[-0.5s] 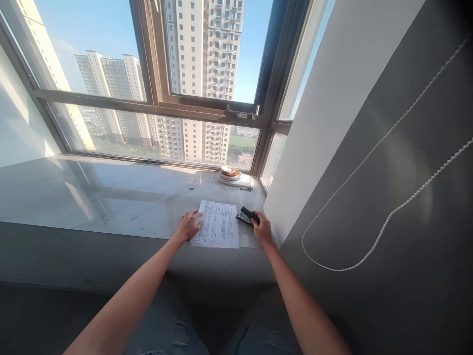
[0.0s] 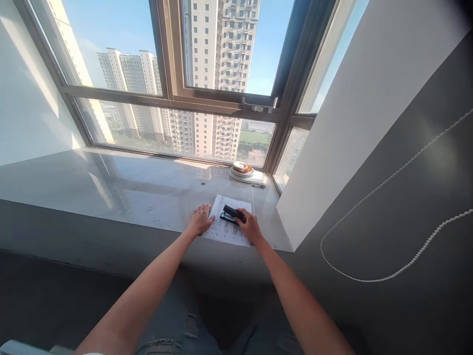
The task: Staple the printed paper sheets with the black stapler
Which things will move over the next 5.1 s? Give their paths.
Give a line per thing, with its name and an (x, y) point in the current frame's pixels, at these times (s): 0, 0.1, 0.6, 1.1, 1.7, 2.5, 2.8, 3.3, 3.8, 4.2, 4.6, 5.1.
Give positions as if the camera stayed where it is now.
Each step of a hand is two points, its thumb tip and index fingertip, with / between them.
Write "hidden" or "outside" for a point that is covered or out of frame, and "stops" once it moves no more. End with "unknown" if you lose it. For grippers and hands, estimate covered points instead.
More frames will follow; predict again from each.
black stapler: (234, 215) (233, 214) (234, 215) (236, 211) (257, 213) (242, 213) (240, 214) (248, 214) (229, 212) (230, 214) (228, 213) (213, 210)
left hand: (214, 215)/(212, 209) (212, 213)/(212, 210) (209, 213)/(211, 211) (211, 213)/(211, 207) (204, 212)/(212, 209) (204, 212)/(209, 209) (204, 212)/(209, 210) (207, 213)/(210, 209) (209, 213)/(212, 211) (208, 210)/(212, 207) (206, 207)/(210, 204) (200, 203)/(204, 203)
right hand: (235, 217)/(234, 210) (235, 217)/(235, 210) (236, 219)/(239, 212) (244, 216)/(242, 206) (264, 216)/(260, 206) (243, 211)/(236, 207) (241, 214)/(233, 209) (251, 217)/(245, 207) (232, 216)/(232, 207) (241, 209)/(236, 205) (228, 219)/(229, 213) (220, 213)/(209, 207)

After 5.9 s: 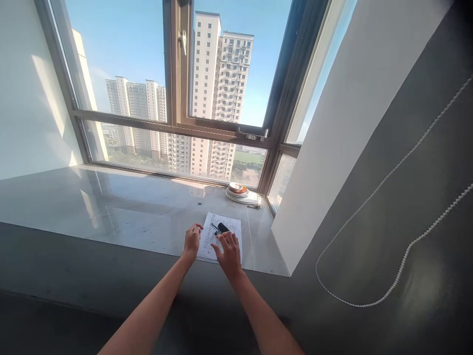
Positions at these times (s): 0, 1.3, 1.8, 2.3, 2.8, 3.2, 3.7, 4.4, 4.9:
small strip of staples: (200, 203) hidden (193, 213) (201, 218) (210, 224) (212, 228) hidden hidden hidden
left hand: (201, 225)/(205, 229) (203, 209)/(205, 205) (195, 217)/(199, 218) (207, 229)/(210, 227) (209, 229)/(215, 226) (211, 231)/(217, 231) (206, 230)/(216, 226) (207, 231)/(213, 231) (208, 230)/(207, 227)
right hand: (213, 241)/(214, 234) (259, 226)/(258, 224) (259, 226)/(259, 222) (229, 234)/(232, 225) (232, 240)/(229, 230) stops

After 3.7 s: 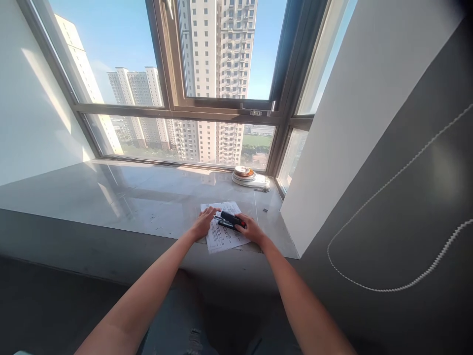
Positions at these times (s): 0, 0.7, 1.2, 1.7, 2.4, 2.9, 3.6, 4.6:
black stapler: (231, 220) (232, 220) (231, 219) (231, 218) (238, 222) (243, 225) stops
left hand: (211, 217)/(221, 212) (213, 217)/(218, 217) (213, 216)/(213, 213) (224, 222)/(224, 213) (196, 217)/(195, 210) (196, 217)/(195, 211) (188, 212)/(187, 208) (198, 217)/(204, 213)
right hand: (237, 225)/(233, 217) (236, 225)/(232, 216) (236, 224)/(233, 216) (235, 224)/(233, 217) (239, 228)/(241, 224) (251, 208)/(261, 203) (218, 202)/(219, 194) (255, 209)/(250, 212)

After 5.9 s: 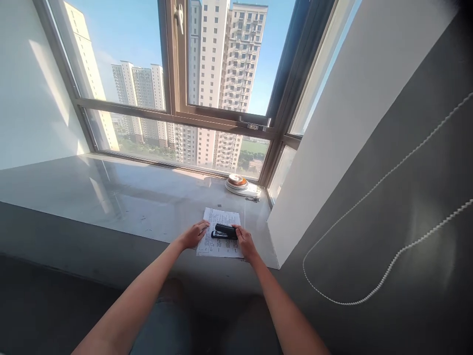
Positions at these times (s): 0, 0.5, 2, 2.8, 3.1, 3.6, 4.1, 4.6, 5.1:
right hand: (235, 230)/(230, 226) (239, 228)/(233, 227) (228, 235)/(227, 227) (236, 237)/(226, 227) (231, 233)/(233, 226) (219, 237)/(223, 227) (211, 236)/(211, 235) (246, 218)/(243, 217) (253, 220)/(250, 219)

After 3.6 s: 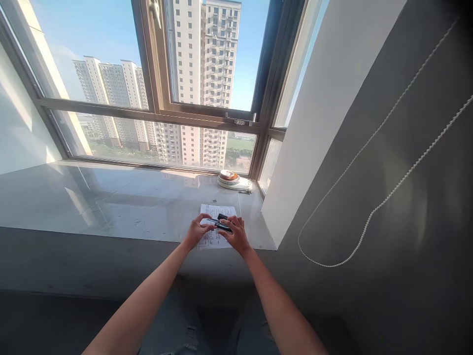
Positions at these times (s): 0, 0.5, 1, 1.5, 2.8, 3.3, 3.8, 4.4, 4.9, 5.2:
left hand: (215, 226)/(212, 218) (214, 224)/(212, 219) (205, 208)/(206, 211) (219, 205)/(222, 202) (200, 213)/(195, 207) (204, 206)/(201, 200) (197, 204)/(196, 199) (205, 211)/(209, 212) (206, 214)/(209, 213) (206, 215)/(211, 214)
right hand: (220, 229)/(222, 220) (211, 229)/(212, 228) (242, 208)/(239, 209) (248, 211)/(246, 210) (250, 213)/(247, 210) (249, 212)/(245, 208) (250, 212)/(246, 209) (249, 212)/(247, 212) (248, 211)/(244, 212) (243, 208)/(239, 211)

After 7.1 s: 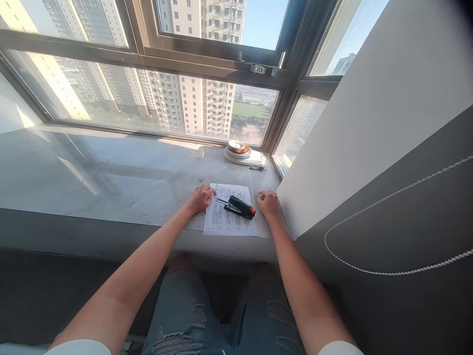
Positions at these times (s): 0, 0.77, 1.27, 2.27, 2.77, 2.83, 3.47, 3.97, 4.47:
small strip of staples: (201, 179) (201, 179) hidden hidden (221, 192) (222, 193) (223, 202) hidden hidden
left hand: (211, 196)/(217, 196) (211, 195)/(216, 196) (205, 190)/(209, 182) (206, 197)/(216, 189) (223, 194)/(224, 193) (224, 195)/(226, 194) (226, 199)/(224, 198) (224, 202)/(221, 201) (224, 203)/(224, 202)
right hand: (261, 196)/(258, 193) (261, 195)/(258, 196) (260, 196)/(257, 195) (240, 211)/(237, 199) stops

